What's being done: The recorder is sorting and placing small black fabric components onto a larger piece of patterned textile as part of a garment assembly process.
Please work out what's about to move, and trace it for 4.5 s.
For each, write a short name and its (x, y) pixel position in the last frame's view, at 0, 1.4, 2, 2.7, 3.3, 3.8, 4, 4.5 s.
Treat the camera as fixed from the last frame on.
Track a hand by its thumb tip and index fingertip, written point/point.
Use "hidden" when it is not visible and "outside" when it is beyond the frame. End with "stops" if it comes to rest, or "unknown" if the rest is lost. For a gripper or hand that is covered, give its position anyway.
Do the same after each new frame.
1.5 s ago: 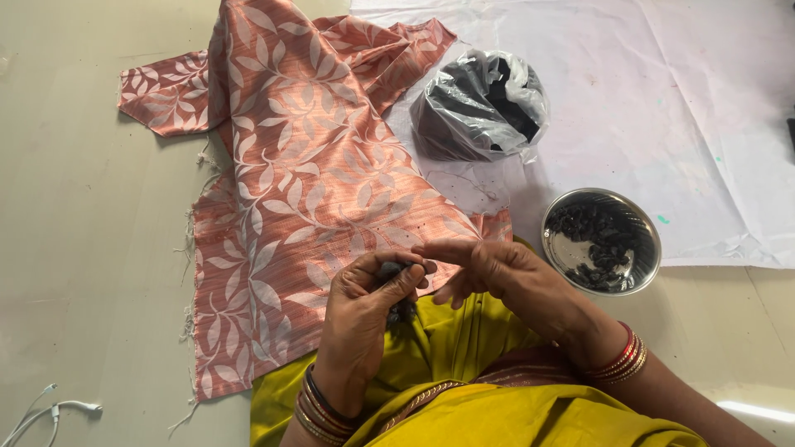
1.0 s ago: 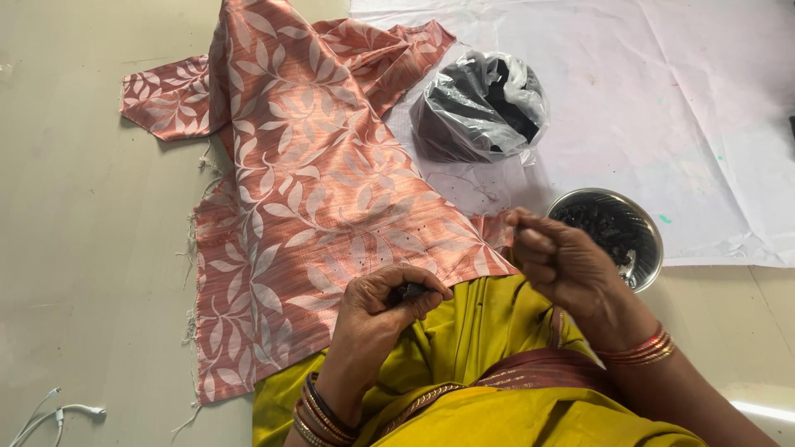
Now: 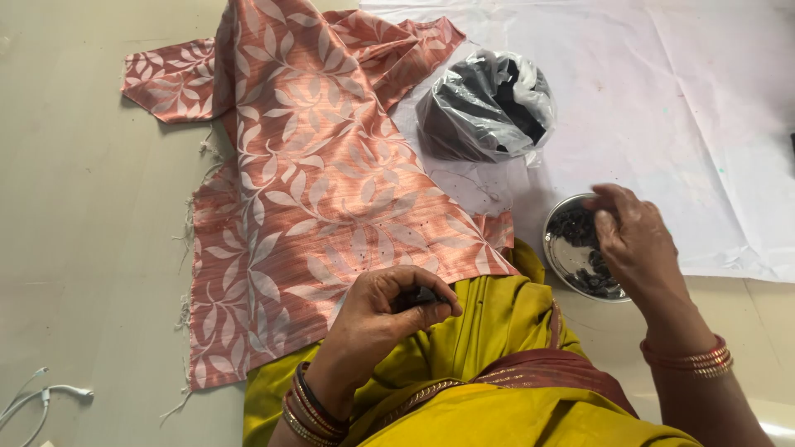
string of small black fabric pieces: (420, 297) (411, 282) (401, 280) (403, 272) (405, 265) (364, 254) (346, 212) (351, 199)
left hand: (447, 308)/(451, 300) (439, 285)/(439, 273) (408, 263)/(416, 250) (429, 278)/(430, 265) (429, 276)/(434, 265) (400, 238)/(399, 227) (385, 209)/(381, 199) (378, 197)/(375, 187)
right hand: (595, 215)/(587, 208) (462, 300)/(424, 245) (461, 298)/(420, 262) (567, 191)/(562, 206) (595, 167)/(575, 195) (595, 168)/(567, 213) (543, 215)/(514, 234) (550, 224)/(522, 260)

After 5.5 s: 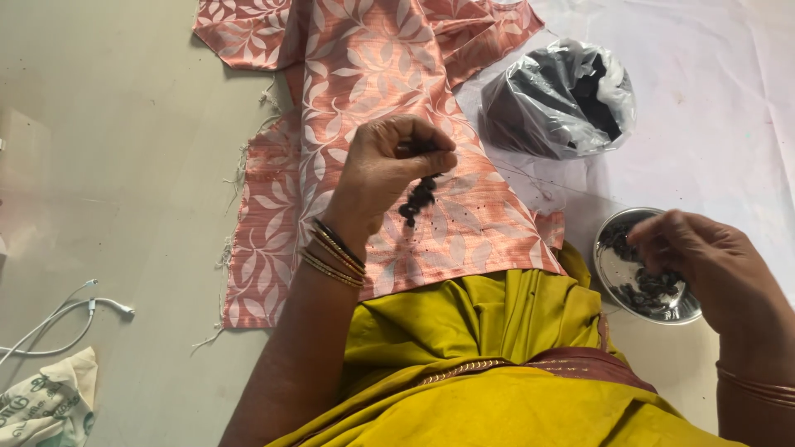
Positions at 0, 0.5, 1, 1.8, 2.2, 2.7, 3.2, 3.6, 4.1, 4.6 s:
string of small black fabric pieces: (421, 194) (458, 194) (440, 195) (451, 241) (456, 237) (470, 245) (501, 217) (492, 226) (470, 227) (453, 230)
left hand: (449, 157)/(448, 146) (490, 148)/(486, 136) (485, 162)/(479, 156) (448, 201)/(464, 189) (442, 246)/(443, 219) (457, 237)/(459, 203) (479, 265)/(489, 218) (449, 243)/(457, 221) (424, 225)/(427, 206) (429, 224)/(431, 205)
right hand: (677, 210)/(647, 232) (492, 284)/(472, 261) (656, 225)/(641, 224) (546, 225)/(531, 245) (605, 213)/(591, 230) (477, 268)/(458, 220) (530, 194)/(504, 195) (517, 215)/(501, 213) (506, 231)/(496, 228) (477, 255)/(462, 240)

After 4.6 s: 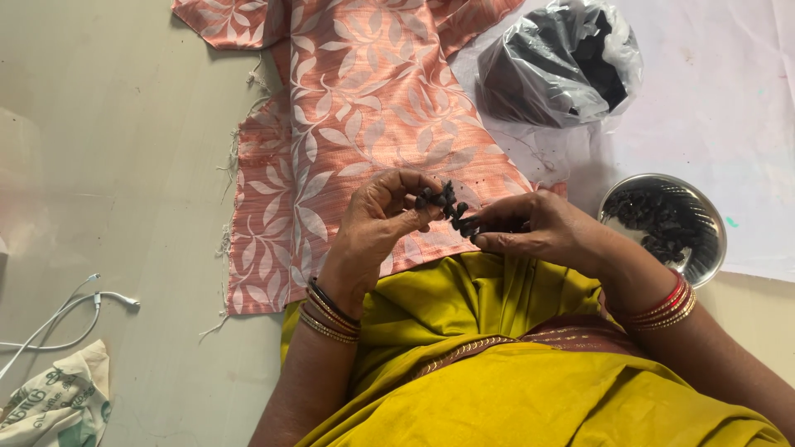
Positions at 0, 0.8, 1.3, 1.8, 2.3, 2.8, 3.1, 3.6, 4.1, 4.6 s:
string of small black fabric pieces: (457, 214) (464, 212) (436, 206) (446, 201) (453, 214) (466, 236) (472, 236) (471, 232) (469, 227) (471, 237)
left hand: (433, 208)/(433, 189) (546, 322)/(570, 331) (543, 330)/(574, 321) (489, 279)/(497, 296) (421, 197)/(460, 206) (432, 234)/(437, 213) (446, 247)/(446, 227) (455, 248)/(448, 232) (444, 227)/(449, 206) (453, 241)/(454, 231)
right hand: (484, 238)/(467, 223) (467, 194)/(460, 212) (441, 204)/(445, 223) (451, 188)/(446, 205) (473, 205)/(465, 224) (495, 239)/(478, 245) (494, 255)/(476, 246) (475, 253)/(460, 228) (476, 243)/(460, 223) (482, 248)/(468, 232)

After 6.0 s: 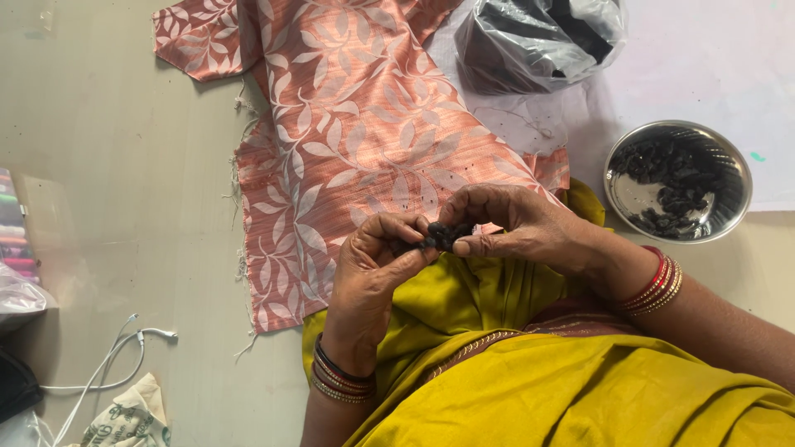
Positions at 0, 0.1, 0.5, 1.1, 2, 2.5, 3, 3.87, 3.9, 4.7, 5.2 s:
left hand: (421, 251)/(415, 235) (419, 252)/(413, 236) (419, 249)/(413, 228) (405, 241)/(405, 221) (430, 251)/(430, 234) (407, 239)/(405, 222) (414, 242)/(413, 226) (437, 256)/(434, 236) (436, 256)/(434, 236) stops

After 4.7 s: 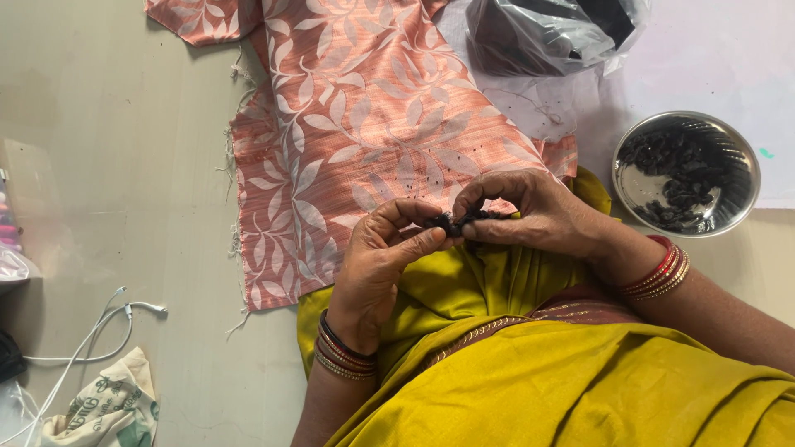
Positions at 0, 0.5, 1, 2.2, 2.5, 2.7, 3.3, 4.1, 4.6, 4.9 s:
string of small black fabric pieces: (453, 223) (454, 223) (463, 223) (483, 215) (479, 211) (478, 212) (415, 219) (401, 210) (393, 263) (428, 252)
left hand: (436, 233)/(437, 216) (438, 234)/(438, 215) (441, 231)/(436, 214) (451, 232)/(455, 228) (444, 222)/(451, 216) (448, 227)/(453, 224) (373, 219)/(375, 214) (349, 217)/(347, 211) (372, 261)/(370, 219) (436, 265)/(427, 245)
right hand: (471, 234)/(458, 223) (467, 238)/(450, 223) (476, 237)/(460, 225) (475, 235)/(466, 220) (475, 230)/(464, 218) (473, 233)/(463, 222) (539, 138)/(525, 135) (534, 143)/(537, 170) (517, 196)/(492, 201) (525, 165)/(508, 173)

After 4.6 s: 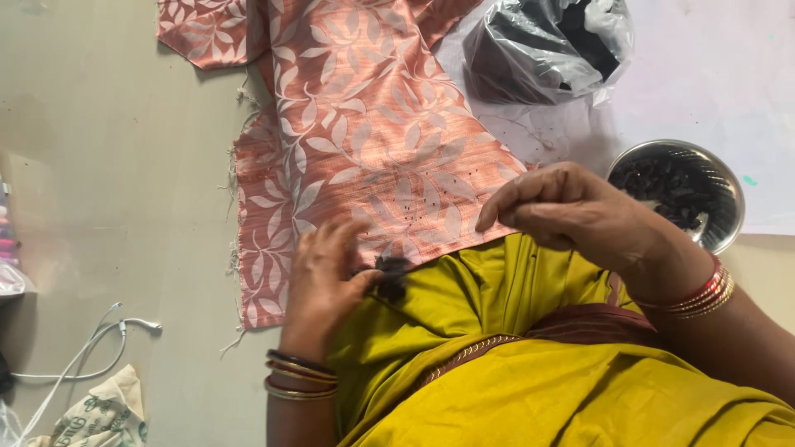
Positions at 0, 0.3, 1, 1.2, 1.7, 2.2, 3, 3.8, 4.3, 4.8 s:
string of small black fabric pieces: (390, 277) (425, 266) (420, 251) (441, 266) (446, 232) (433, 224) (459, 236) (472, 274) (444, 266) (445, 219)
left hand: (370, 275)/(369, 233) (433, 279)/(425, 259) (414, 236)/(426, 219) (443, 253)/(457, 240) (444, 245)/(446, 225) (429, 232)/(433, 215) (467, 252)/(448, 196) (478, 313)/(460, 199) (459, 292)/(442, 197) (464, 241)/(415, 142)
right hand: (512, 214)/(488, 218) (520, 185)/(504, 192) (552, 197)/(534, 198) (573, 168)/(554, 167) (602, 157)/(599, 175) (475, 262)/(459, 256) (520, 215)/(504, 215) (522, 275)/(521, 270) (521, 265)/(513, 266) (523, 196)/(521, 195)

